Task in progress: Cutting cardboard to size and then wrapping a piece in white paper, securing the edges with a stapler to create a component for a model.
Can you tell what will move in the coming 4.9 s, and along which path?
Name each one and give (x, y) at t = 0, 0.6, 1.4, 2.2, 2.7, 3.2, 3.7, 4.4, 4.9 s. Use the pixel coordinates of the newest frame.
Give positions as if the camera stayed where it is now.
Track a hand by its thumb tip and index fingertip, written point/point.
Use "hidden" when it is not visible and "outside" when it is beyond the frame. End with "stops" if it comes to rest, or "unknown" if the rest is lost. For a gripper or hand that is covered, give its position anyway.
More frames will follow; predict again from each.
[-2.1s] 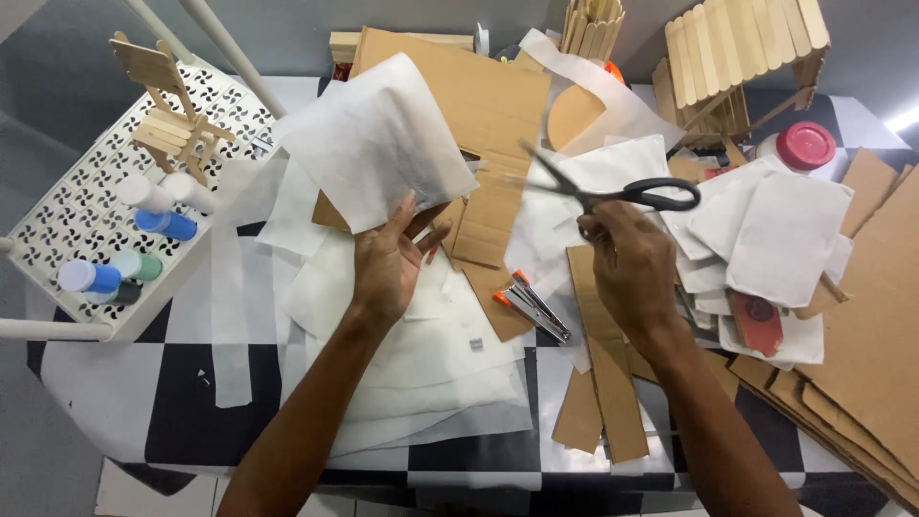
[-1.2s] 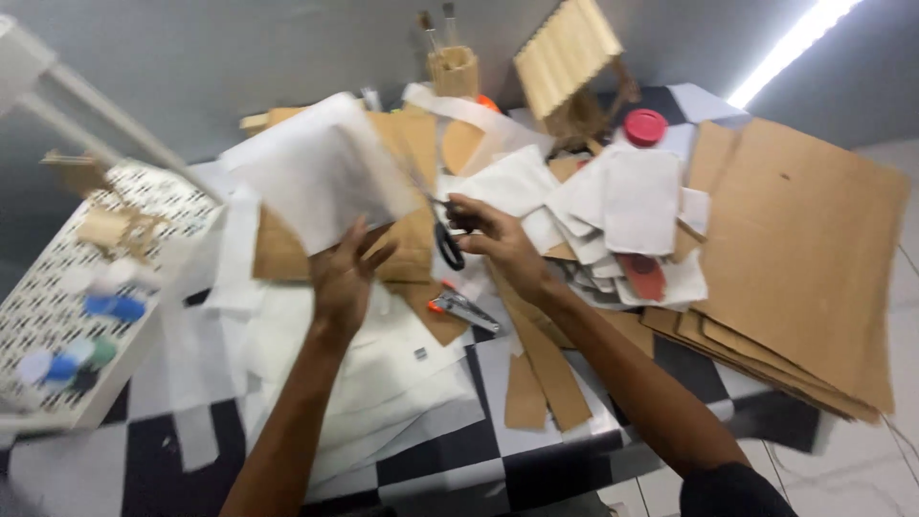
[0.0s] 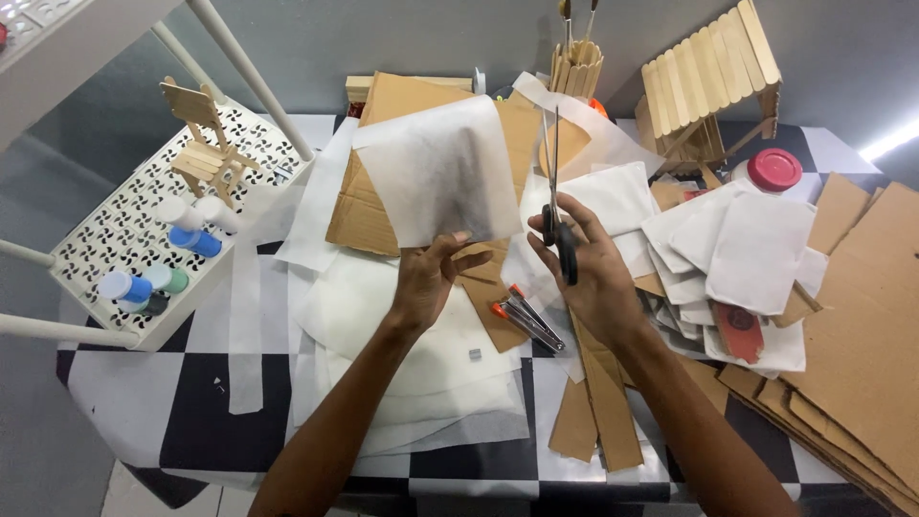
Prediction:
cardboard piece covered in white paper: (439, 172) (441, 172) (481, 192) (484, 192) (402, 162) (407, 160) (429, 165) (450, 176) (474, 185)
black-handled scissors: (554, 201) (537, 203) (562, 224) (574, 228) (504, 276) (500, 266) (508, 259) (522, 253) (540, 244)
left hand: (458, 242)/(458, 217) (465, 231)/(454, 194) (502, 259)/(499, 231) (513, 259)/(516, 252) (454, 223)/(459, 220) (461, 229)/(468, 224) (476, 236)/(484, 230) (497, 245)/(504, 246) (512, 256)/(517, 252)
right hand: (566, 264)/(557, 196) (531, 275)/(539, 207) (525, 268)/(547, 230) (528, 267)/(556, 237) (484, 317)/(493, 276) (483, 307)/(495, 279) (488, 304)/(501, 276) (494, 296)/(509, 269) (509, 283)/(524, 258)

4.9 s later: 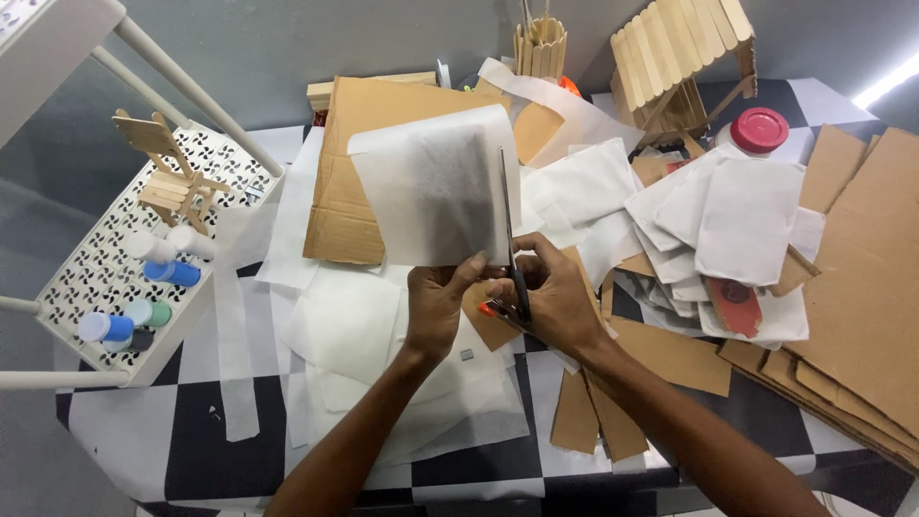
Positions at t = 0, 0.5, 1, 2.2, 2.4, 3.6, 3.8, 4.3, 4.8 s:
cardboard piece covered in white paper: (438, 187) (454, 192) (468, 188) (418, 173) (414, 167) (403, 170) stops
black-handled scissors: (511, 241) (523, 227) (536, 223) (521, 234) (516, 238) (495, 254) stops
left hand: (485, 255)/(492, 251) (494, 262)/(493, 247) (507, 269)/(507, 248) (399, 250)/(391, 210) (377, 240)/(372, 214) (380, 219)/(365, 197) (370, 214)/(360, 191) stops
right hand: (482, 285)/(498, 257) (493, 277)/(514, 248) (503, 265)/(524, 238) (504, 269)/(509, 244) (502, 278)/(503, 250) (473, 300)/(480, 269) stops

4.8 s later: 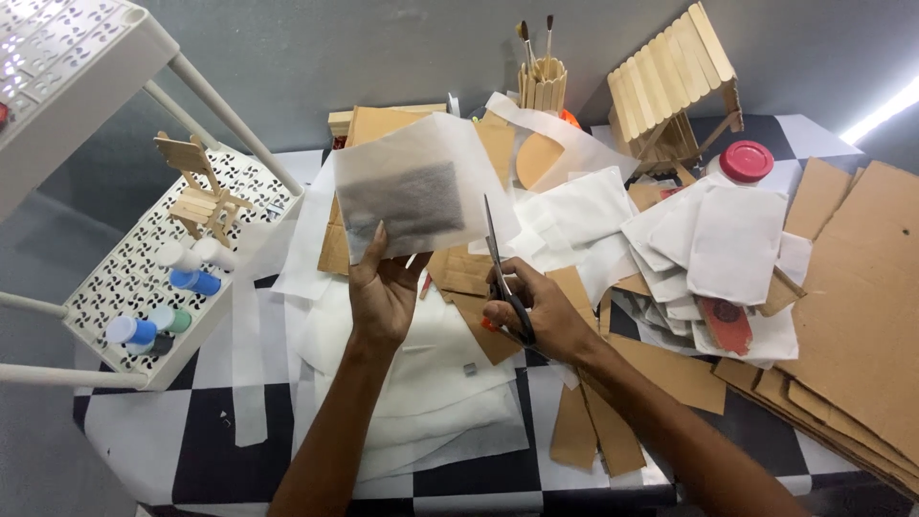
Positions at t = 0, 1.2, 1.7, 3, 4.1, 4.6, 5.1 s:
cardboard piece covered in white paper: (414, 190) (421, 192) (419, 192) (436, 201) (424, 211) (431, 213) (432, 212)
left hand: (381, 229)/(375, 203) (391, 230)/(386, 207) (391, 230)/(387, 208) (411, 233)/(412, 217) (395, 240)/(431, 222) (401, 239)/(429, 218) (409, 239)/(433, 218)

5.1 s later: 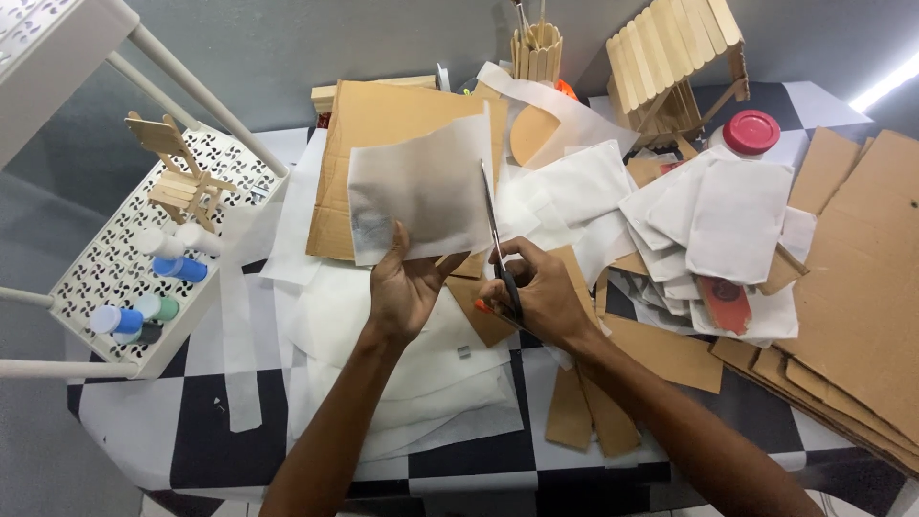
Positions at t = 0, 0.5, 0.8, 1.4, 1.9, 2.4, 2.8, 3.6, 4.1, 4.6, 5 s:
cardboard piece covered in white paper: (421, 194) (433, 201) (433, 199) (445, 209) (426, 213) (456, 229) (458, 232) (478, 213) (377, 179) (356, 177) (380, 184)
black-handled scissors: (497, 244) (505, 238) (509, 234) (528, 225) (544, 217) (550, 221) (550, 226) (559, 220) (498, 265) (491, 273) (489, 273)
left hand: (397, 223)/(422, 200) (412, 224)/(439, 209) (416, 224)/(444, 212) (424, 228)/(445, 210) (409, 236)/(405, 201) (454, 249)/(449, 218) (457, 250)/(454, 225) (488, 264)/(478, 236) (415, 222)/(405, 205) (399, 221)/(381, 194) (419, 230)/(399, 195)
right hand: (473, 287)/(488, 263) (480, 279)/(495, 254) (483, 278)/(500, 253) (499, 261)/(516, 241) (506, 254)/(526, 208) (503, 266)/(524, 225) (499, 274)/(520, 226) (498, 257)/(527, 220) (470, 298)/(480, 258) (470, 309)/(477, 275) (471, 308)/(475, 275)

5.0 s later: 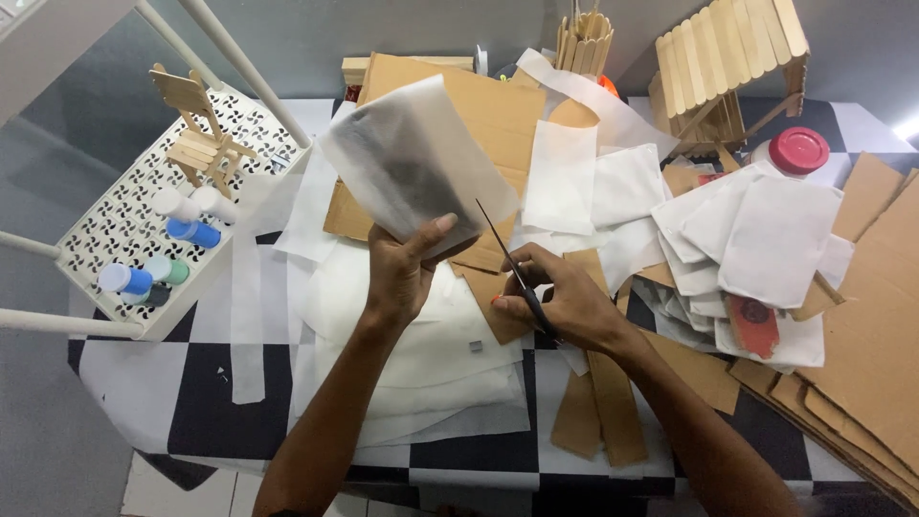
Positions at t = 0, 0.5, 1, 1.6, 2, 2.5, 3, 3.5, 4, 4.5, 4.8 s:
cardboard piece covered in white paper: (414, 165) (420, 169) (421, 168) (441, 182) (464, 195) (477, 205) (488, 207) (489, 211) (439, 179) (441, 175) (484, 197)
black-handled scissors: (515, 269) (516, 265) (513, 264) (518, 257) (528, 245) (539, 237) (551, 234) (564, 238) (547, 226) (540, 242) (566, 232)
left hand: (451, 217)/(432, 178) (456, 219)/(438, 181) (457, 219)/(440, 188) (471, 227)/(454, 197) (494, 242)/(479, 211) (508, 253)/(490, 221) (514, 264)/(504, 232) (507, 266)/(499, 235) (469, 223)/(466, 204) (470, 222)/(468, 203) (502, 253)/(500, 234)
right hand: (494, 303)/(500, 269) (495, 300)/(503, 270) (494, 301)/(504, 272) (496, 296)/(510, 274) (501, 287)/(515, 263) (509, 277)/(523, 256) (519, 270)/(531, 253) (532, 262)/(541, 251) (524, 267)/(558, 221) (543, 256)/(554, 231) (520, 271)/(529, 245)

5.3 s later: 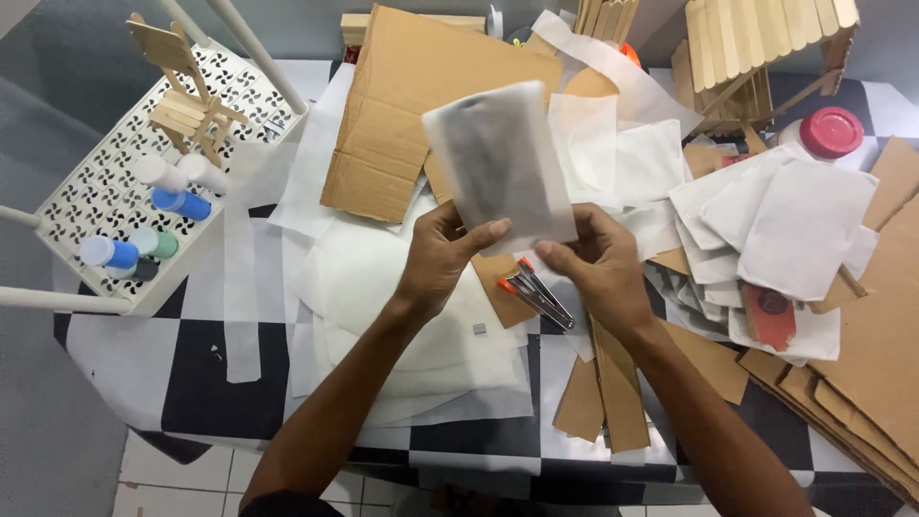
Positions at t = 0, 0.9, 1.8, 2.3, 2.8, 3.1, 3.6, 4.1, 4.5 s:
cardboard piece covered in white paper: (498, 168) (540, 183) (537, 165) (503, 176) (491, 184) (487, 185) (493, 193) (507, 187) (497, 180)
left hand: (509, 225)/(507, 204) (552, 271)/(536, 232) (508, 230)/(509, 208) (509, 225)/(505, 205) (510, 224)/(502, 201) (508, 219)/(493, 191) (517, 232)/(501, 199) (544, 262)/(526, 215) (527, 260)/(510, 227)
right hand: (534, 249)/(543, 223) (533, 256)/(545, 245) (526, 253)/(554, 210) (532, 250)/(541, 227) (537, 240)/(540, 226) (529, 246)/(531, 239) (532, 244)/(534, 247) (538, 232)/(545, 242) (536, 243)/(543, 244)

